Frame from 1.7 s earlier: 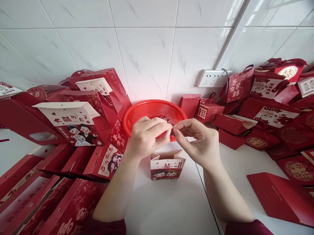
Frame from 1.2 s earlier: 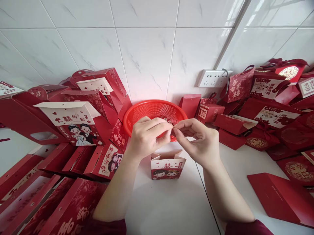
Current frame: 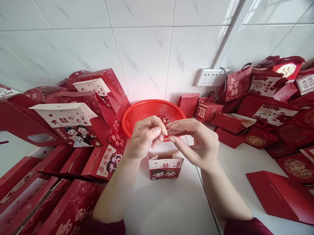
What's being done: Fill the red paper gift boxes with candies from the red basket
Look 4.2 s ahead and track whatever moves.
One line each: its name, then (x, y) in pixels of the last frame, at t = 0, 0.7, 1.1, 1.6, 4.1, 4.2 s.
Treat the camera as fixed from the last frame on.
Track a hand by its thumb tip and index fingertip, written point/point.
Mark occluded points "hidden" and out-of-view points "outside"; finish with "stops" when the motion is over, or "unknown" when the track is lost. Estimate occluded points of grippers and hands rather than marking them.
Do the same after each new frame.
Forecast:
red and white gift box with cartoon couple: (165, 166) (165, 166) (165, 166) (163, 166) (159, 163) (160, 161)
left hand: (163, 128)/(164, 136) (161, 125)/(159, 133) (141, 123)/(148, 118) (157, 145)/(166, 147) (146, 149)/(133, 153) (146, 147)/(134, 150)
right hand: (171, 139)/(172, 131) (175, 136)/(172, 137) (158, 95)/(155, 97) (157, 125)/(158, 123) (191, 205)/(183, 213) (191, 203)/(184, 212)

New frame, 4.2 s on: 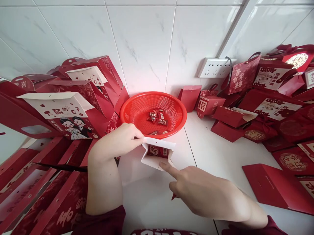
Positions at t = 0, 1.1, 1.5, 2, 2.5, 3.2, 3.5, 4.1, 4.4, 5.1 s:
red and white gift box with cartoon couple: (158, 154) (160, 152) (162, 156) (161, 158) (159, 154) (162, 158) (161, 161) (161, 156) (160, 162) (160, 160)
flat red candy packet with round emblem: (174, 196) (177, 141) (168, 110) (163, 127) (163, 127) (164, 128) (183, 140) (176, 182) (188, 186) (179, 157)
left hand: (144, 140)/(131, 143) (150, 147)/(134, 150) (148, 153)/(142, 160) (154, 153)/(147, 166) (153, 145)/(145, 156) (151, 149)/(157, 147) (148, 149)/(159, 147) (148, 153)/(150, 157) (151, 162)/(164, 153) (152, 158)/(162, 141)
right hand: (188, 193)/(181, 202) (187, 136)/(181, 137) (171, 111)/(167, 109) (167, 130)/(166, 128) (161, 119)/(161, 119) (160, 123)/(159, 123) (178, 146)/(173, 139) (176, 181)/(174, 185) (186, 185)/(185, 191) (182, 157)/(182, 157)

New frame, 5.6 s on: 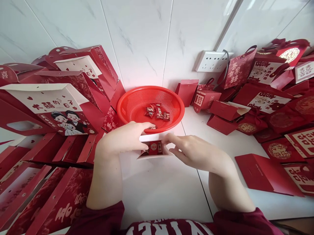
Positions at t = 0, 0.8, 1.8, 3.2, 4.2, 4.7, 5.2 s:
red and white gift box with cartoon couple: (155, 146) (158, 144) (157, 142) (158, 154) (158, 161) (111, 150) (13, 127)
left hand: (145, 146)/(155, 130) (164, 148)/(149, 144) (155, 141)/(154, 133) (157, 148)/(156, 145) (154, 154)/(159, 159) unknown
right hand: (173, 147)/(165, 147) (172, 143)/(165, 130) (166, 145)/(161, 139) (168, 154)/(163, 152) (165, 159)/(160, 159) (170, 160)/(169, 154) (166, 157)/(162, 149)

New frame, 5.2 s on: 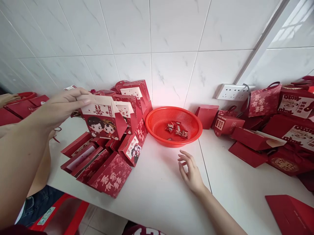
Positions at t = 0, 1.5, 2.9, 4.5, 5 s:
red and white gift box with cartoon couple: (103, 119) (109, 127) (107, 125) stops
plain red gift box with oval window: (292, 217) (292, 217) (242, 182) (177, 163) (175, 157)
left hand: (92, 99)/(92, 100) (100, 114)/(101, 103) (180, 169)/(186, 161) (178, 177)/(182, 147) (150, 129)/(138, 140)
right hand: (181, 165)/(178, 157) (180, 165)/(176, 159) (252, 190)/(251, 184) (185, 198)/(178, 182) (231, 156)/(252, 178)

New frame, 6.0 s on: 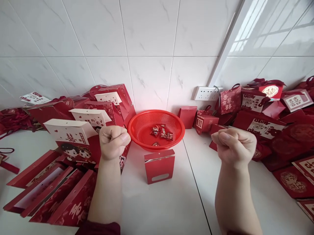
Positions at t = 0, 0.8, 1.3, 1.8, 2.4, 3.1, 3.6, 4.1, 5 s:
plain red gift box with oval window: (159, 167) (159, 167) (159, 167) (160, 168) (165, 180) (163, 170) (162, 169) (159, 157) (161, 172)

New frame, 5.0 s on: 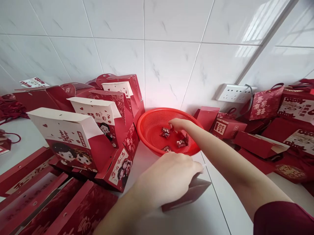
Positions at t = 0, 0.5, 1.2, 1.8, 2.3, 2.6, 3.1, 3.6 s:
plain red gift box with oval window: (189, 195) (190, 197) (190, 197) (194, 201) (191, 198) (191, 199) (193, 209) outside
bunch of red and gold wrapped candies: (176, 129) (211, 133) (228, 162) (236, 164) (203, 164) (202, 169) hidden hidden
left hand: (194, 177)/(198, 184) (207, 141)/(196, 129) (224, 163)/(215, 170) (201, 196)/(198, 172) (189, 181)/(188, 182) (188, 196)/(192, 180) (192, 209)/(196, 198) outside/(224, 231)
right hand: (169, 129)/(170, 127) (217, 140)/(226, 121) (231, 167)/(228, 167) (242, 174)/(236, 164) (208, 170)/(204, 167) (207, 178)/(203, 167) (213, 157)/(209, 158) (184, 143)/(183, 149)

